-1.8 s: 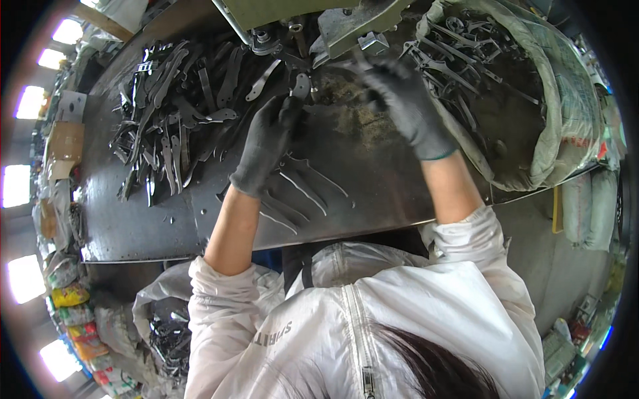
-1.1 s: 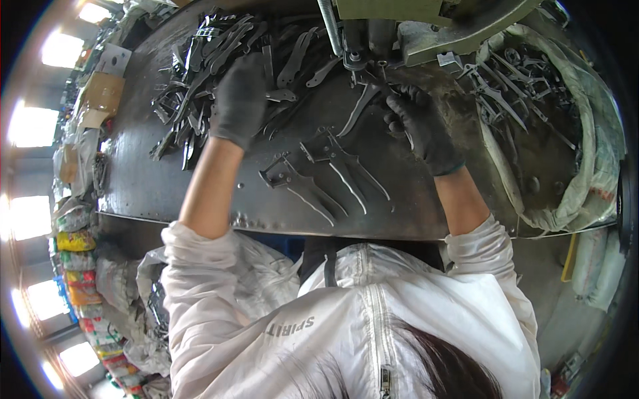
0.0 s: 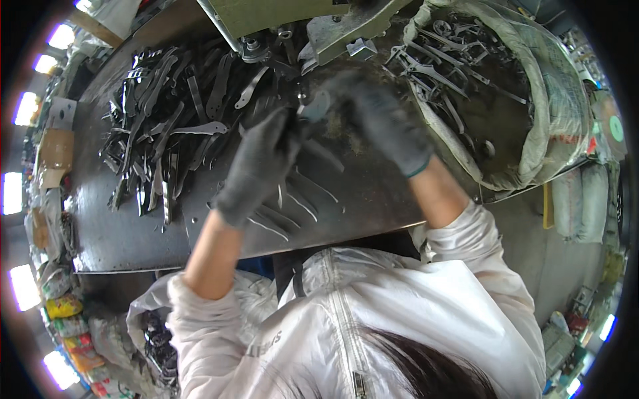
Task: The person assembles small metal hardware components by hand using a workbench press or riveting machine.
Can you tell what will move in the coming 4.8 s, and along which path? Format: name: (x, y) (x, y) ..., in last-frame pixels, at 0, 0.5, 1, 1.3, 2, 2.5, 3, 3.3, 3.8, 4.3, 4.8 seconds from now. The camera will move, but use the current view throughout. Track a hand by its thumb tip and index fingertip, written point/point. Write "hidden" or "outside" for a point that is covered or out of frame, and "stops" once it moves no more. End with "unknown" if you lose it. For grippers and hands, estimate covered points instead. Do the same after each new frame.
curved metal lever handle: (321, 152) (280, 187) (280, 187) (280, 187) (280, 187) hidden hidden hidden hidden hidden hidden
metal plier body with handle: (334, 105) (287, 175) (287, 175) (287, 175) (287, 175) hidden hidden hidden hidden hidden hidden
curved metal lever handle: (306, 116) (289, 100) (284, 96) (286, 118) (311, 126) (294, 168) (278, 211) stops
metal plier body with handle: hidden (338, 74) (313, 82) (318, 91) (325, 97) (307, 146) (289, 197) stops
curved metal lever handle: hidden hidden hidden hidden (181, 132) (297, 122) (272, 109) (279, 104) (287, 94) (288, 95) (299, 93)
metal plier body with handle: hidden hidden hidden hidden hidden hidden (470, 81) (393, 57) (317, 79) (314, 80) (322, 81)
left hand: (295, 131)/(292, 122) (289, 107)/(294, 108) (292, 93)/(297, 97) (236, 107)/(237, 97) (194, 124)/(190, 110) (312, 142)/(309, 132) (276, 114)/(284, 118) (280, 108)/(288, 111) (283, 98)/(291, 97) (288, 94)/(292, 95) (300, 96)/(307, 96)
right hand: (338, 99)/(338, 93) (352, 81)/(349, 75) (314, 83)/(310, 80) (316, 95)/(317, 99) (325, 106)/(323, 108) (441, 97)/(441, 75) (471, 96)/(478, 65) (390, 65)/(388, 53) (317, 86)/(312, 80) (316, 84)/(313, 81) (325, 89)/(324, 82)

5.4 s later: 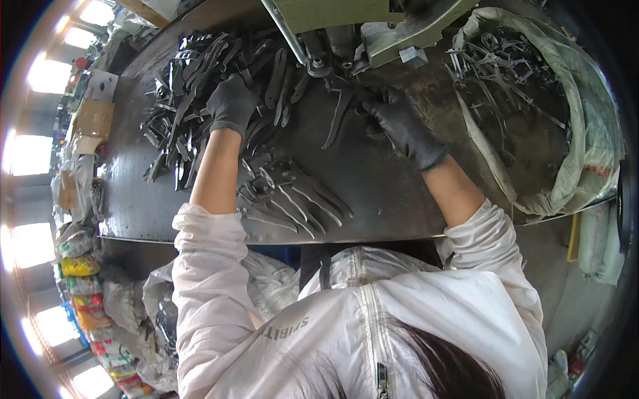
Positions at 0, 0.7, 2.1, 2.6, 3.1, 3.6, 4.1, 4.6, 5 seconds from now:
curved metal lever handle: (338, 117) (348, 129) (315, 171) (315, 171) (315, 171) hidden hidden hidden hidden
metal plier body with handle: (365, 95) (362, 102) (344, 163) (344, 163) (344, 163) hidden hidden hidden hidden
curved metal lever handle: (238, 85) (306, 122) (334, 115) (338, 119) (348, 130) (309, 184) stops
metal plier body with handle: hidden hidden (361, 97) (361, 91) (374, 102) (330, 170) stops
curved metal lever handle: hidden hidden hidden (261, 52) (296, 120) (313, 116) (337, 96) (332, 95) (338, 103)
metal plier body with handle: hidden hidden hidden hidden hidden (503, 106) (374, 85) (361, 85) (360, 94)
left hand: (253, 80)/(239, 85) (306, 129)/(307, 121) (314, 89)/(311, 83) (259, 67)/(264, 63) (295, 134)/(303, 106) (324, 126)/(323, 126) (334, 99)/(337, 103) (331, 96)/(338, 98) (339, 106)/(342, 105)
right hand: (363, 100)/(361, 96) (366, 110)/(362, 107) (361, 99)/(357, 97) (363, 98)/(358, 93) (365, 109)/(360, 101) (505, 107)/(504, 112) (380, 87)/(371, 85) (369, 97)/(365, 88) (363, 102)/(361, 89)

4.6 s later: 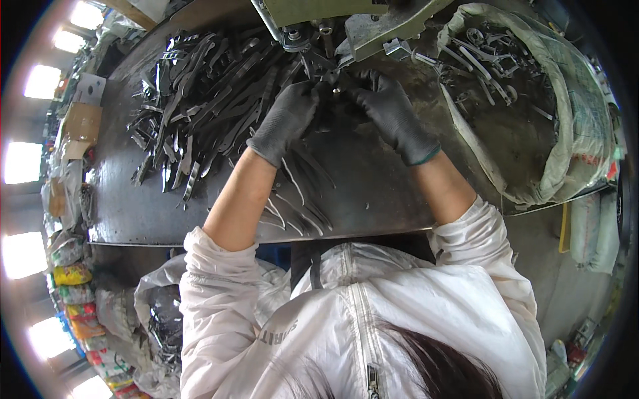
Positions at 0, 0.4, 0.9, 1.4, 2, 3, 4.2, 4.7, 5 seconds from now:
curved metal lever handle: (318, 92) (324, 99) (325, 112) (347, 123) (309, 182) hidden hidden hidden hidden
metal plier body with handle: (346, 80) (346, 90) (349, 89) (360, 96) (329, 178) hidden hidden hidden hidden
curved metal lever handle: hidden hidden (249, 95) (238, 99) (314, 112) (323, 100) (320, 99) (317, 170) (317, 170)
metal plier body with round head: hidden hidden hidden hidden (456, 78) (352, 90) (351, 86) (329, 172) (329, 172)
curved metal lever handle: hidden hidden hidden hidden hidden hidden (308, 126) (316, 106) (324, 95)
metal plier body with round head: hidden hidden hidden hidden hidden hidden hidden (480, 83) (366, 75)
left hand: (317, 92)/(323, 95) (324, 102)/(328, 101) (264, 104)/(257, 99) (230, 72)/(238, 65) (327, 109)/(328, 116) (321, 100)/(325, 102) (327, 118)/(325, 107) (325, 115)/(323, 123) (321, 104)/(325, 110)
right hand: (354, 92)/(350, 84) (348, 98)/(346, 85) (351, 98)/(349, 90) (359, 106)/(353, 97) (466, 70)/(456, 58) (349, 96)/(347, 90) (359, 103)/(355, 93) (483, 95)/(480, 80) (373, 79)/(368, 78)

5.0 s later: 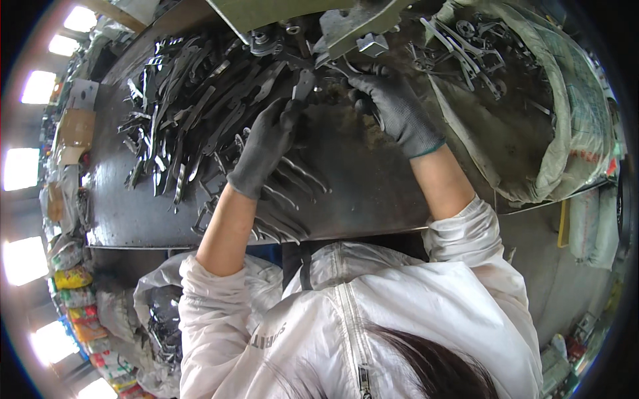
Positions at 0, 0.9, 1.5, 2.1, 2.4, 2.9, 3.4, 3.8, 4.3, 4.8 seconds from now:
curved metal lever handle: (300, 96) (290, 110) (307, 121) (298, 167) (298, 167) (298, 167) (298, 167) (298, 167) (298, 167) hidden
metal plier body with round head: (344, 72) (320, 82) (329, 95) (310, 165) (310, 165) (310, 165) (310, 165) (310, 165) (310, 165) hidden
curved metal lever handle: hidden (177, 130) (302, 117) (306, 114) (291, 111) (298, 96) (300, 113) (297, 115) (317, 124) hidden
metal plier body with round head: hidden hidden hidden (468, 60) (463, 75) (325, 83) (326, 86) (324, 87) (335, 94) hidden
curved metal lever handle: hidden hidden hidden hidden hidden hidden hidden (210, 82) (225, 102) (301, 115)
left hand: (296, 106)/(302, 111) (185, 121)/(187, 118) (296, 136)/(301, 128) (309, 121)/(311, 129) (289, 108)/(295, 116) (300, 95)/(305, 97) (217, 87)/(216, 85) (218, 83)/(223, 74) (234, 109)/(223, 87) (306, 130)/(299, 124)
right hand: (351, 76)/(346, 75) (325, 90)/(322, 85) (328, 105)/(323, 97) (481, 70)/(485, 70) (460, 99)/(470, 86) (330, 88)/(325, 86) (330, 94)/(329, 85) (326, 92)/(326, 89) (334, 106)/(330, 94) (462, 44)/(466, 49)

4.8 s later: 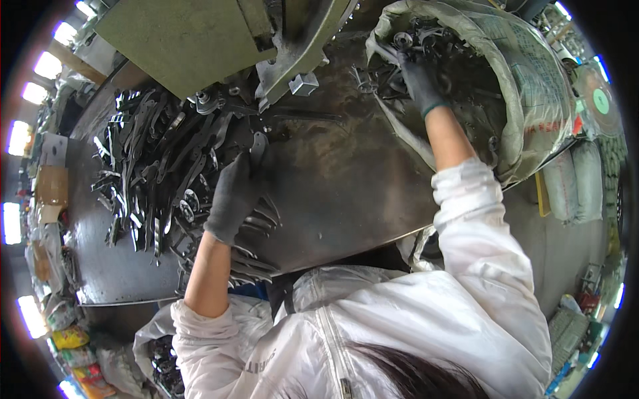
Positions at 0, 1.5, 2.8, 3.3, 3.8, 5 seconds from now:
curved metal lever handle: (256, 157) (248, 144) hidden (239, 222) stops
metal plier body with round head: (397, 58) (270, 130) (302, 135) (257, 211) stops
curved metal lever handle: hidden hidden (286, 126) (240, 142) (245, 137) (269, 161)
metal plier body with round head: hidden (373, 72) (373, 72) (350, 83) (266, 122) (282, 136)
bunch of assembled metal pliers: hidden (223, 237) (223, 237) (223, 237) (223, 237) (210, 253)
left hand: (262, 171)/(254, 166) (252, 151)/(255, 146) (284, 142)/(282, 142) (241, 149)/(249, 149) (244, 141)/(249, 139) (201, 283)/(204, 274)
right hand: (398, 53)/(404, 56) (269, 142)/(264, 136) (283, 134)/(280, 125) (357, 91)/(364, 69) (268, 129)/(268, 122) (281, 141)/(279, 135)

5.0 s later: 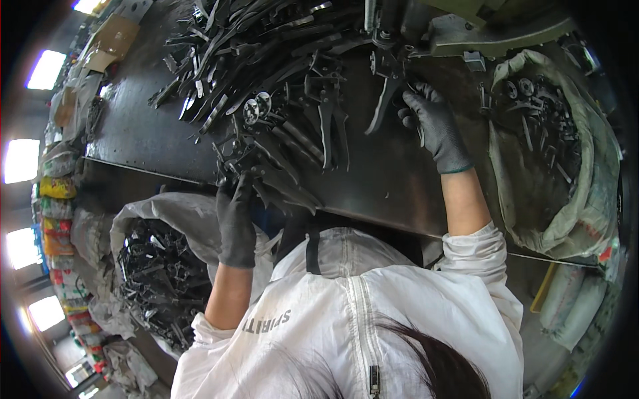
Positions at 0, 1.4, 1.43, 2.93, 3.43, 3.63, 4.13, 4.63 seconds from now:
bunch of assembled metal pliers: (275, 150) (100, 308) (107, 298) hidden hidden hidden hidden hidden
curved metal lever handle: hidden hidden hidden (330, 81) (378, 73) (382, 71) (377, 78) (378, 85)
metal plier body with handle: hidden hidden hidden (545, 100) (427, 69) (421, 73) (405, 78) (407, 76)
left hand: (246, 174)/(252, 168) (159, 265)/(149, 260) (163, 272)/(156, 264) (344, 86)/(347, 89) (378, 75)/(380, 83) (382, 71)/(387, 76) (370, 72)/(371, 72) (313, 71)/(315, 68)
right hand: (407, 93)/(404, 88) (110, 289)/(100, 273) (120, 297)/(106, 279) (534, 107)/(546, 99) (448, 75)/(447, 64) (419, 74)/(412, 71) (405, 81)/(403, 74) (408, 82)/(407, 74)

